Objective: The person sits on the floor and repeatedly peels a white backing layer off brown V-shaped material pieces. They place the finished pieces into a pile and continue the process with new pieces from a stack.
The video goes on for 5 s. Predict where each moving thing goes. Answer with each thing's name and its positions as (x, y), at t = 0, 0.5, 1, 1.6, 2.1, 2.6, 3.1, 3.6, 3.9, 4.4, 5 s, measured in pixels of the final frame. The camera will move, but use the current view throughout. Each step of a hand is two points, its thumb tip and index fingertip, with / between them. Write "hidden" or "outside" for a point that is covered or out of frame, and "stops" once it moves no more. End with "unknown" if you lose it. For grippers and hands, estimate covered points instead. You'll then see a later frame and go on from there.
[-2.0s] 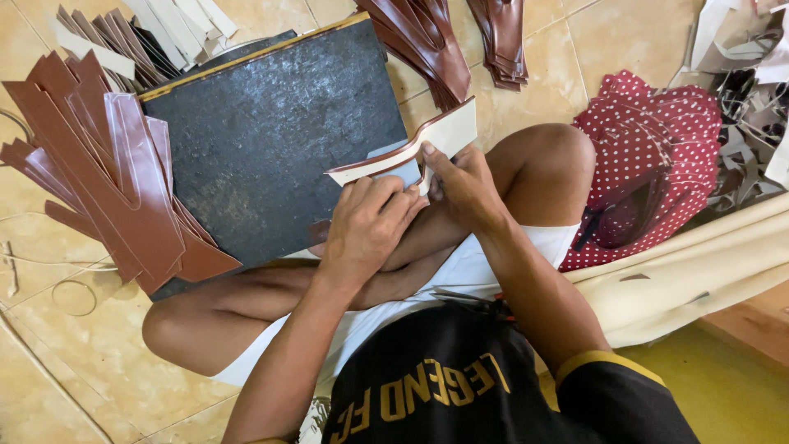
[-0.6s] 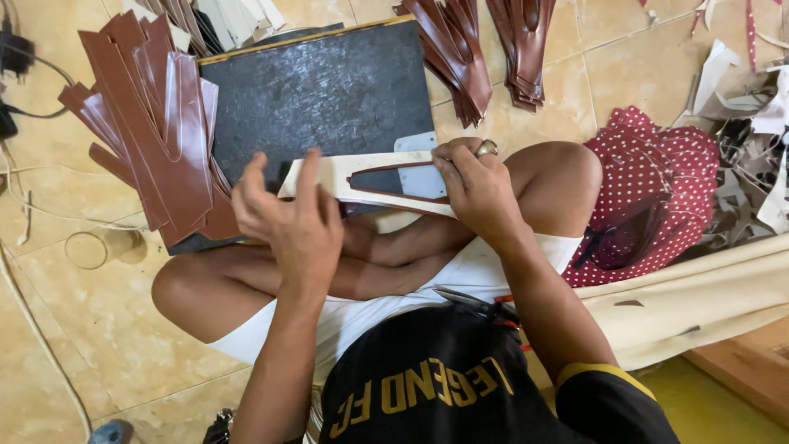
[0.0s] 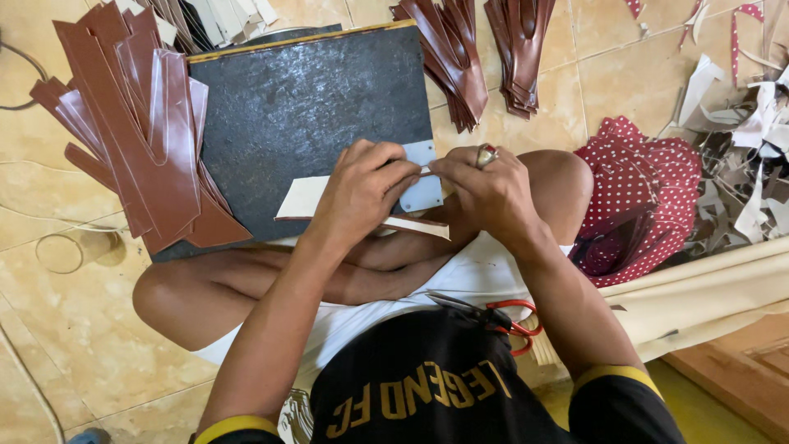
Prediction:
brown V-shaped piece with white backing: (357, 201) (386, 203) (411, 194) (446, 184) (464, 156) (544, 200) (479, 122) (467, 67) (476, 61) stops
brown V-shaped piece with white backing: (145, 154) (145, 154) (145, 154) (145, 154) (145, 154) (145, 154) (145, 154) (145, 154) (166, 143) (172, 188) (388, 208)
left hand: (415, 183)/(416, 172) (431, 178)/(433, 169) (437, 179)/(432, 170) (439, 182)/(431, 178) (449, 184)/(439, 177) (424, 151)/(427, 129) (480, 163)/(478, 126) (223, 169)/(145, 143) (201, 173)/(146, 153) (129, 187)/(99, 156) (211, 183)/(237, 152)
right hand: (446, 182)/(431, 165) (447, 147)/(450, 159) (451, 136)/(451, 157) (449, 124)/(460, 132) (469, 103)/(478, 107) (622, 72)/(600, 76) (476, 175)/(480, 142) (484, 120)/(500, 105) (465, 105)/(506, 74) (469, 96)/(507, 65) (453, 187)/(452, 163)

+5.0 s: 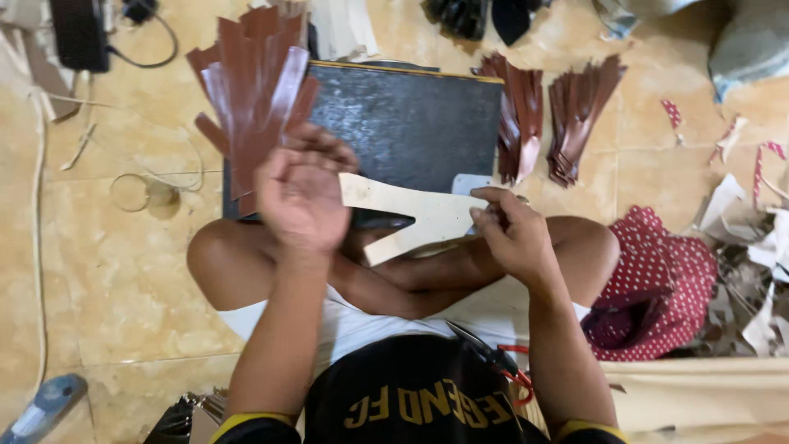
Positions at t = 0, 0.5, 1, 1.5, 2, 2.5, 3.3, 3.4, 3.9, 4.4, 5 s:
brown V-shaped piece with white backing: (417, 220) (405, 208) (406, 213) (437, 216) (473, 201) (471, 192) (466, 194) (467, 196) (497, 203) (518, 197) (394, 181)
left hand: (277, 157)/(306, 137) (456, 210)/(459, 184) (443, 211)/(452, 201) (464, 206)/(464, 194) (468, 205)/(463, 192) (469, 198)/(465, 187) (474, 198)/(467, 192) (481, 197)/(469, 193) (467, 208)/(468, 196) (485, 246)/(477, 208) (417, 197)/(427, 173)
right hand: (477, 214)/(479, 194) (474, 199)/(470, 184) (477, 209)/(468, 195) (478, 178)/(470, 190) (473, 169)/(473, 182) (458, 168)/(458, 168) (456, 164)/(459, 160) (455, 165)/(460, 159) (478, 161)/(483, 164) (510, 268)/(520, 253) (486, 201)/(483, 190)

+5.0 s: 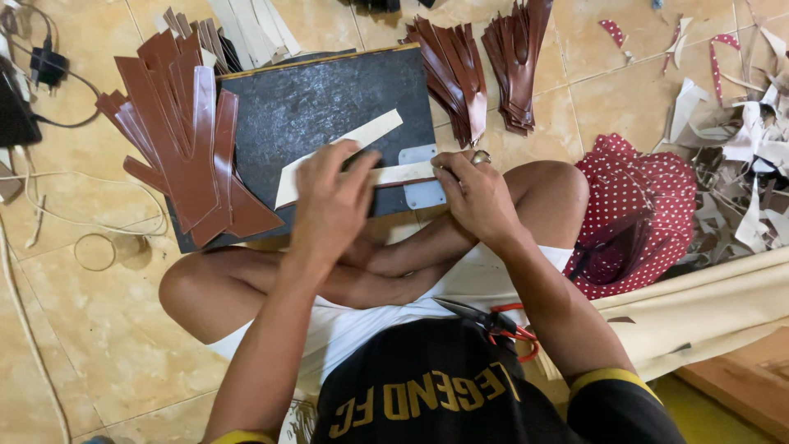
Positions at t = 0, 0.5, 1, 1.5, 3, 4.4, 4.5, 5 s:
brown V-shaped piece with white backing: (335, 170) (341, 168) (356, 186) (380, 180) (436, 157) (431, 180) (431, 178) (425, 160)
left hand: (368, 182)/(371, 156) (415, 186)/(418, 168) (424, 177)/(426, 164) (431, 183)/(427, 167) (435, 188)/(446, 163) (414, 183)/(414, 163) (416, 189)/(414, 166) (411, 193)/(412, 171)
right hand: (439, 172)/(435, 162) (438, 174)/(430, 166) (438, 155)/(437, 168) (448, 151)/(447, 168) (454, 150)/(444, 157) (439, 171)/(439, 152) (441, 174)/(440, 158) (431, 187)/(419, 164)

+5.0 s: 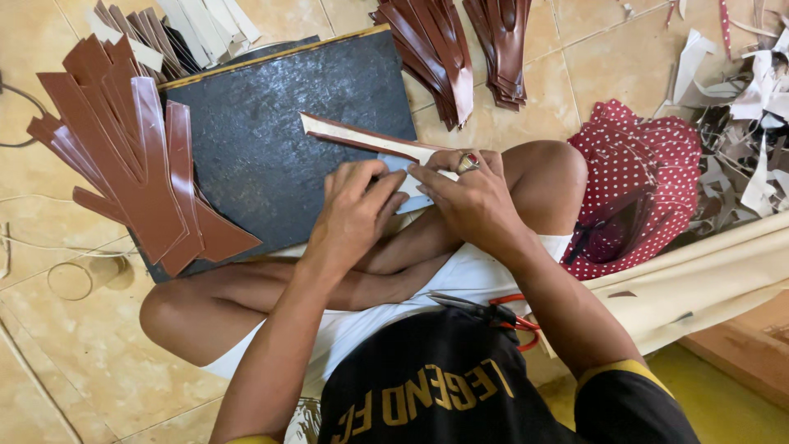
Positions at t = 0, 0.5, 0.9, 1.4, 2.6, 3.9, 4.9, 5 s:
brown V-shaped piece with white backing: (417, 163) (424, 161) (436, 151) (440, 139) (508, 202) (339, 220) (403, 198) (417, 199)
left hand: (404, 201)/(403, 176) (404, 203)/(409, 189) (428, 196)/(424, 185) (432, 201)/(425, 192) (415, 254)/(333, 152) (396, 197)/(404, 185) (425, 184)/(417, 180) (426, 185)/(417, 181)
right hand: (426, 191)/(410, 169) (452, 176)/(451, 151) (434, 166)/(429, 166) (435, 155)/(432, 165) (472, 183)/(475, 139) (446, 192)/(419, 177) (433, 139)/(436, 156) (431, 138)/(436, 156)

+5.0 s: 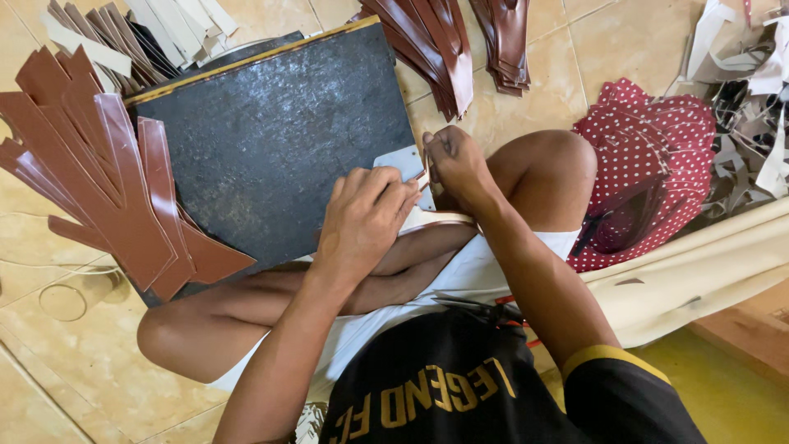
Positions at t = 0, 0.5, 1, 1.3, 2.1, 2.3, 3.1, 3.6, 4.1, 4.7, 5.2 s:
brown V-shaped piece with white backing: (409, 215) (436, 188) (456, 183) (530, 313) (445, 48) stops
brown V-shaped piece with white backing: (118, 206) (118, 206) (118, 206) (118, 206) (118, 206) (118, 206) (107, 189) (109, 202) (99, 231) outside (353, 202)
left hand: (420, 196)/(410, 193) (423, 200)/(414, 197) (403, 201)/(402, 196) (446, 227)/(454, 185) (315, 180)/(281, 141) (182, 217)/(145, 201) (180, 213)/(93, 205) (144, 204)/(95, 209) (80, 239)/(31, 235) outside (383, 255)/(392, 254)
right hand: (425, 135)/(431, 153) (431, 127)/(442, 136) (537, 75)/(524, 77) (603, 111)/(570, 129) (460, 82)/(480, 63) (428, 82)/(484, 27) (421, 76)/(464, 20) (461, 108)/(469, 83) (422, 153)/(426, 128) (200, 243)/(172, 228) (407, 193)/(422, 146)

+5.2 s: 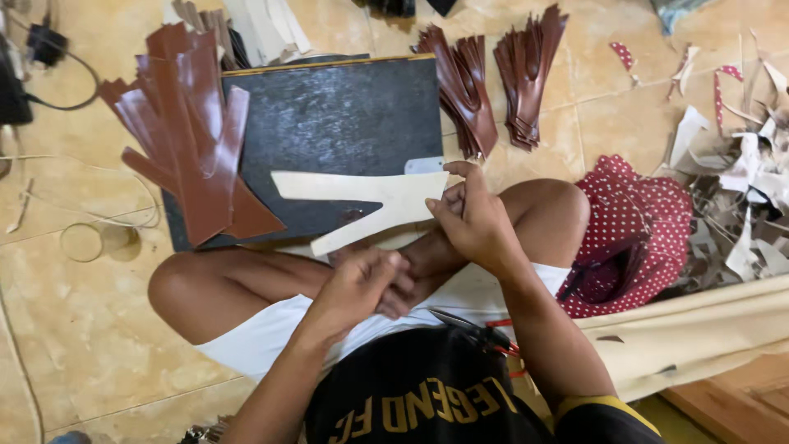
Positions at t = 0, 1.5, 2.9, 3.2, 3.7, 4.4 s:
brown V-shaped piece with white backing: (385, 203) (417, 212) (448, 209) (521, 183) (417, 196) (357, 185)
left hand: (400, 255)/(407, 257) (449, 199)/(440, 191) (454, 212)/(460, 194) (440, 197)/(445, 170) (383, 209)/(380, 181) (426, 213)/(428, 192)
right hand: (432, 204)/(451, 169) (456, 170)/(452, 185) (456, 194)/(465, 188) (595, 162)/(590, 165) (449, 244)/(454, 235) (451, 204)/(444, 191)

